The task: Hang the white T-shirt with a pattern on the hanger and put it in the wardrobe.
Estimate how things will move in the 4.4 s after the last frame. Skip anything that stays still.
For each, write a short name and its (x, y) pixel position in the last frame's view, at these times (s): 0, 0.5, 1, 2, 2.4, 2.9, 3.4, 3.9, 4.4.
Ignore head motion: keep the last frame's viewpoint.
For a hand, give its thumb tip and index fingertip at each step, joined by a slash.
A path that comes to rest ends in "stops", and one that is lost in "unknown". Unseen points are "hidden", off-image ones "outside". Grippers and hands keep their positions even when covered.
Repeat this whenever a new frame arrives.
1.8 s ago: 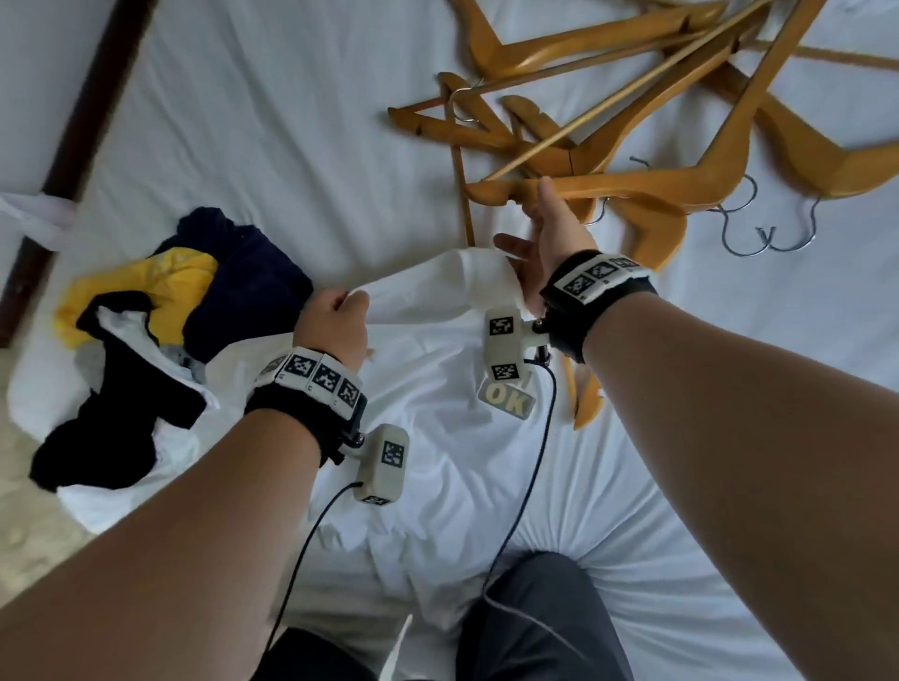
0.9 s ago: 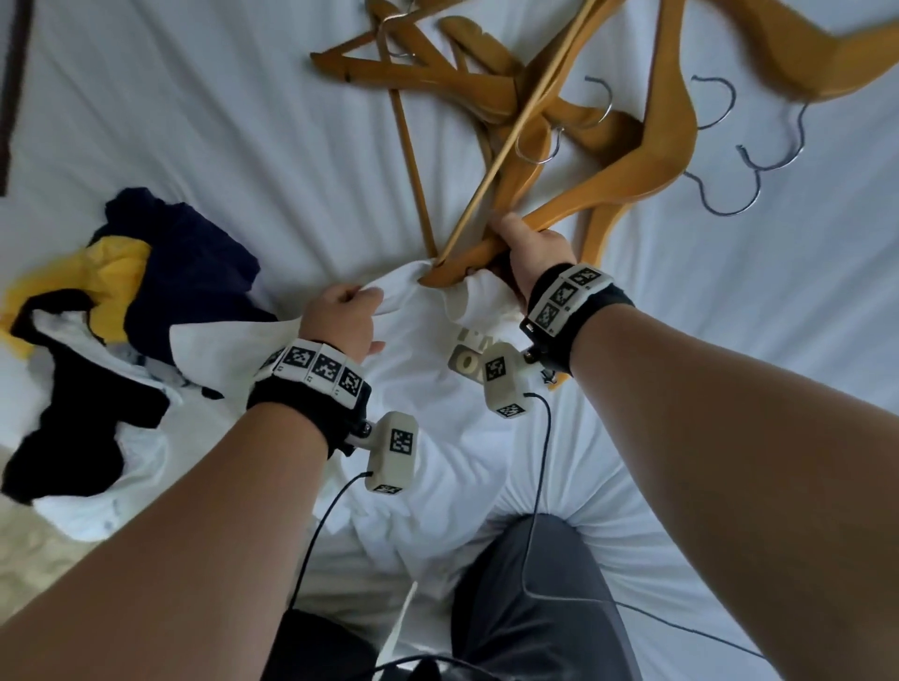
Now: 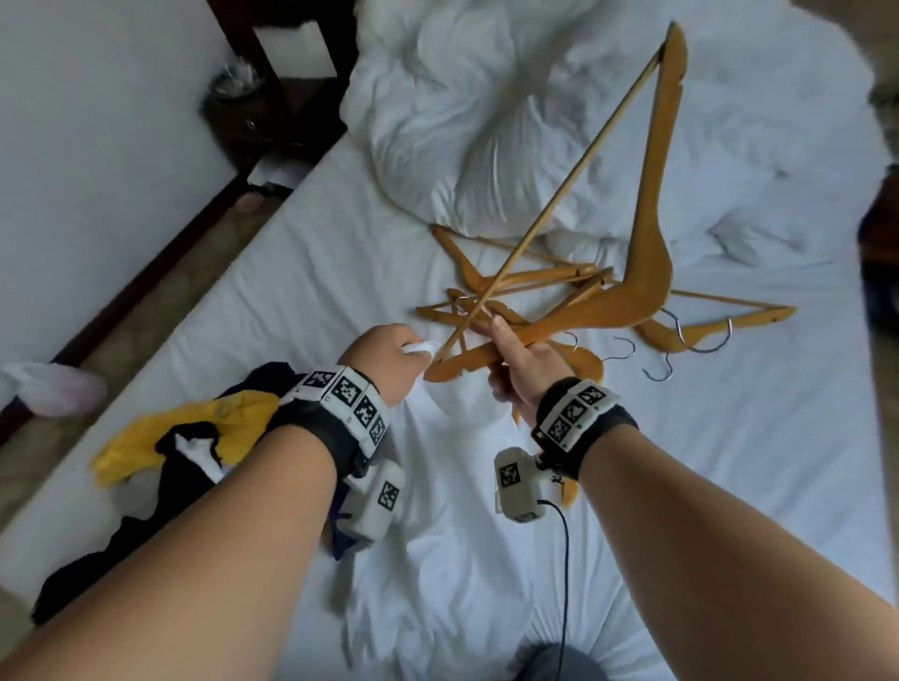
white T-shirt with I'M OK print: (442, 527) outside outside hidden outside outside outside outside hidden
wooden hanger: (642, 288) outside hidden outside (831, 544) (897, 670) hidden hidden hidden
left hand: (424, 349)/(419, 361) (204, 324)/(275, 332) unknown
right hand: (495, 315)/(473, 333) (288, 406)/(301, 380) unknown

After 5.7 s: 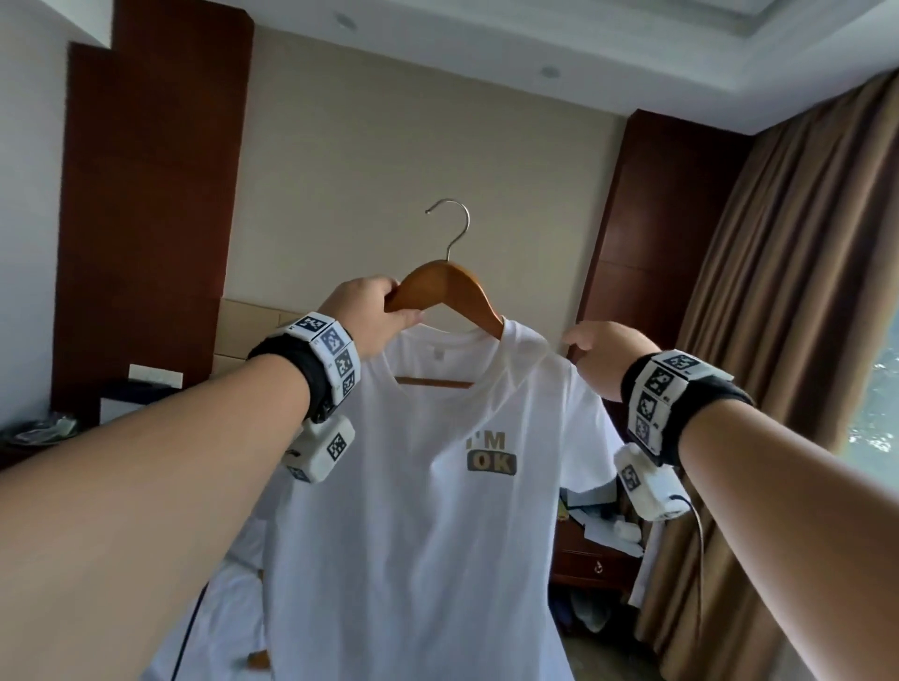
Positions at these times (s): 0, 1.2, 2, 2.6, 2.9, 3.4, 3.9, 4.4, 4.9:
white T-shirt with I'M OK print: (421, 506) (352, 552) (369, 536) (380, 525) (386, 524) (381, 551) (326, 579) outside outside
wooden hanger: (445, 282) (409, 317) (449, 298) (450, 275) (469, 268) (449, 296) (385, 326) (279, 362) outside
left hand: (421, 311)/(400, 312) (375, 354)/(370, 343) (269, 375)/(293, 360) (364, 332)/(343, 332) (393, 317)/(373, 306) (408, 338)/(383, 334) (350, 364)/(327, 363) (231, 418)/(195, 424) outside
right hand: (595, 360)/(564, 341) (441, 377)/(459, 385) (471, 350)/(493, 364) (478, 324)/(499, 331) (495, 314)/(527, 315) (476, 348)/(502, 333) (547, 507)/(547, 481) (499, 466)/(482, 457) (54, 517)/(103, 509)

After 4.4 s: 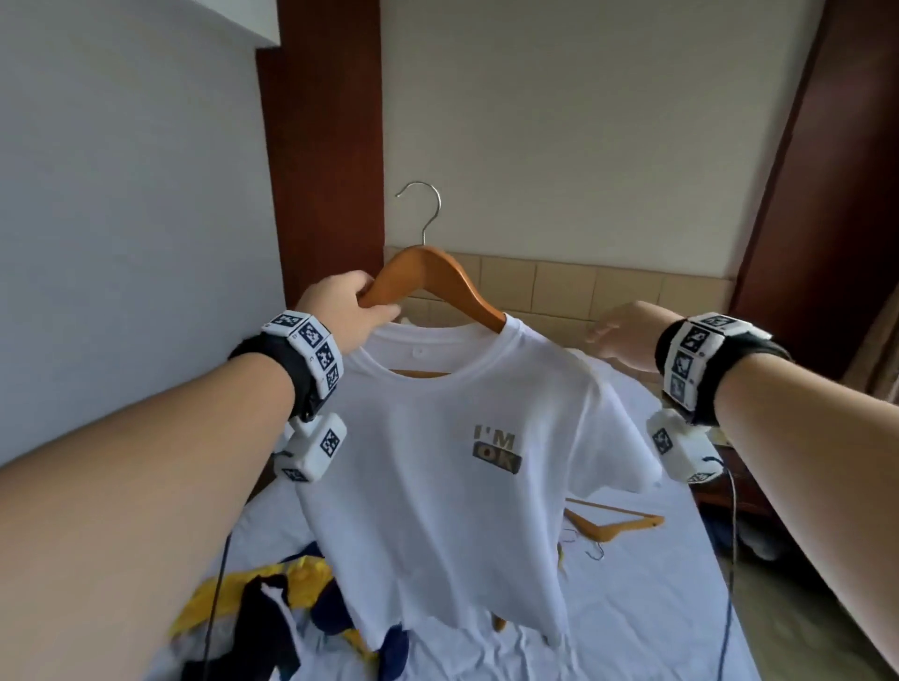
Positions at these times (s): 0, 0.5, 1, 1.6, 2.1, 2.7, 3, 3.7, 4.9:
white T-shirt with I'M OK print: (442, 477) (275, 567) outside outside outside outside outside hidden hidden
wooden hanger: (424, 267) (254, 289) outside outside outside outside hidden hidden hidden
left hand: (399, 305)/(380, 310) (185, 376)/(171, 352) outside outside outside unknown
right hand: (601, 345)/(588, 340) (325, 349)/(344, 349) outside outside outside outside outside unknown

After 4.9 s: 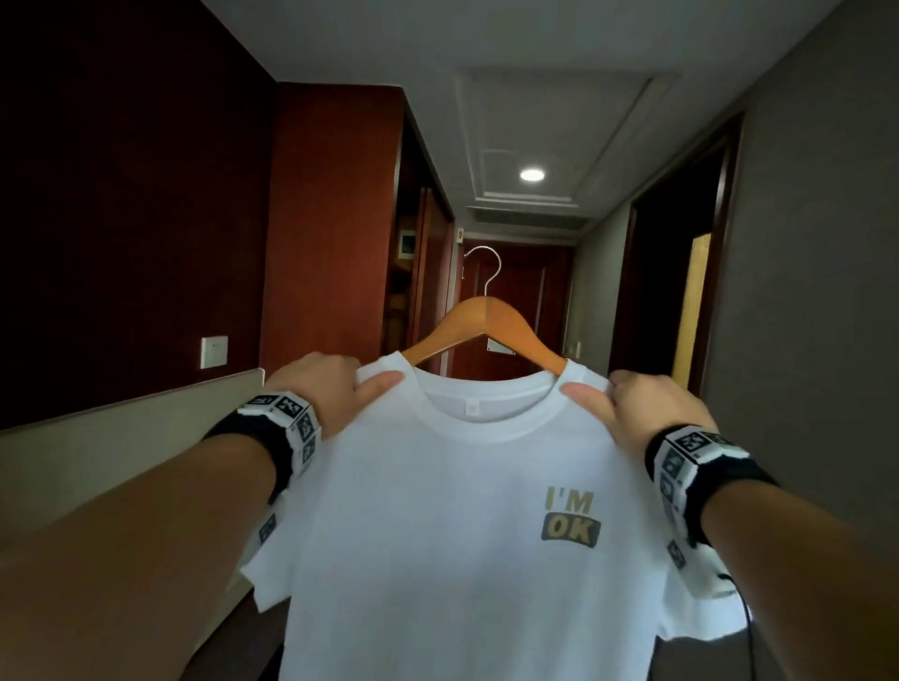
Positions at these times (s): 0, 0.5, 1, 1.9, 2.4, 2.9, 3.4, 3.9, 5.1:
white T-shirt with I'M OK print: (471, 534) (519, 450) (500, 443) (475, 397) (450, 383) (425, 376) (400, 368) (390, 354) (375, 360)
wooden hanger: (485, 316) (520, 320) (499, 341) (474, 319) (445, 319) (414, 322) (391, 318) (374, 314) (353, 322)
left hand: (401, 371)/(352, 397) (473, 353)/(443, 371) (463, 364)/(437, 378) (447, 337)/(430, 349) (425, 335)/(408, 346) (398, 338)/(382, 347) (375, 332)/(366, 338) (362, 328)/(353, 334) (342, 338)/(334, 337)
right hand: (569, 382)/(615, 410) (570, 356)/(600, 375) (538, 367)/(561, 380) (500, 337)/(518, 348) (469, 335)/(481, 344) (435, 337)/(445, 345) (410, 333)/(419, 341) (386, 328)/(392, 335) (358, 335)/(358, 338)

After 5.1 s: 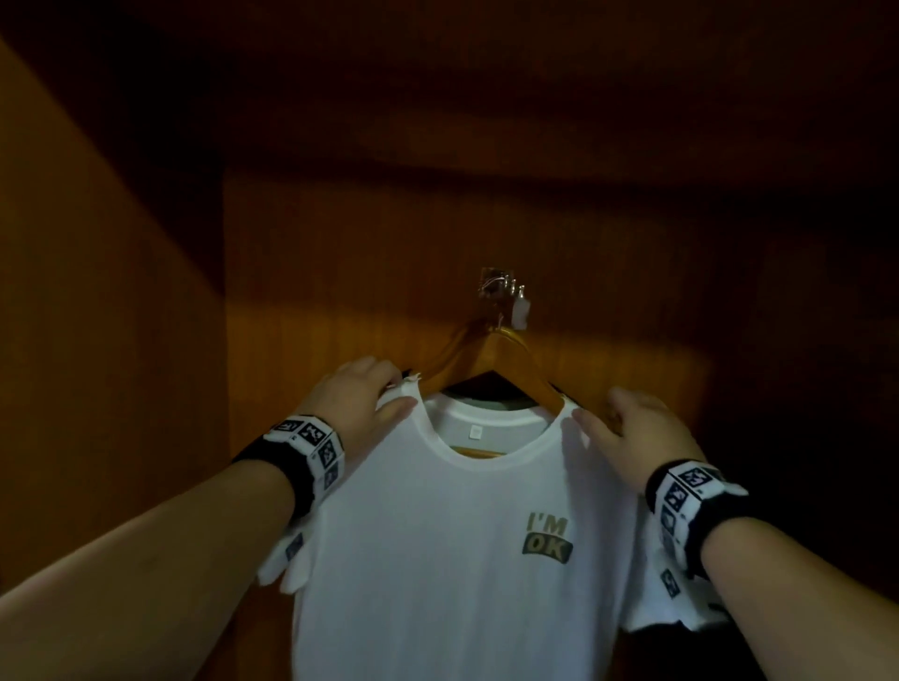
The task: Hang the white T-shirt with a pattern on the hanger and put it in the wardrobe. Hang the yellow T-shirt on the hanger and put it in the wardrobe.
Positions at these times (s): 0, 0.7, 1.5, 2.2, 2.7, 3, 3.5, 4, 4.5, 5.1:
white T-shirt with I'M OK print: (464, 555) (453, 544) (439, 557) (479, 613) (479, 613) (479, 613) hidden hidden hidden hidden
wooden hanger: (494, 348) (491, 348) (490, 350) (511, 357) (511, 357) hidden hidden hidden hidden hidden
left hand: (413, 395)/(402, 385) (408, 397)/(393, 397) (410, 401)/(393, 403) (364, 435)/(332, 388) outside unknown
right hand: (577, 409)/(602, 422) (530, 441)/(568, 396) (532, 444)/(570, 398) (526, 441)/(545, 391) (115, 469)/(213, 345) unknown

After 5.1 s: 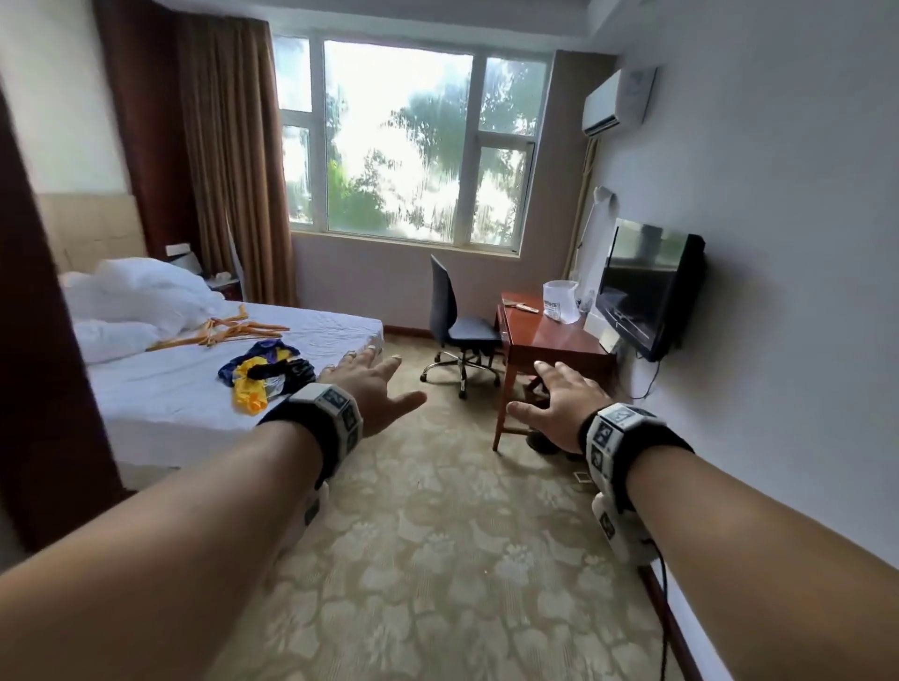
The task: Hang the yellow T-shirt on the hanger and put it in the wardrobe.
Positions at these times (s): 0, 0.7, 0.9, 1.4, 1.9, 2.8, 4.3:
left hand: (426, 391)/(395, 351) (359, 331)/(337, 315) (330, 326)/(309, 311) (313, 288)/(295, 280) (298, 275)/(281, 266) (258, 315)/(241, 315) (271, 400)/(270, 404)
right hand: (508, 403)/(539, 360) (420, 328)/(433, 310) (397, 326)/(407, 307) (365, 290)/(372, 275) (345, 280)/(348, 272) (303, 306)/(299, 303) (303, 379)/(296, 380)

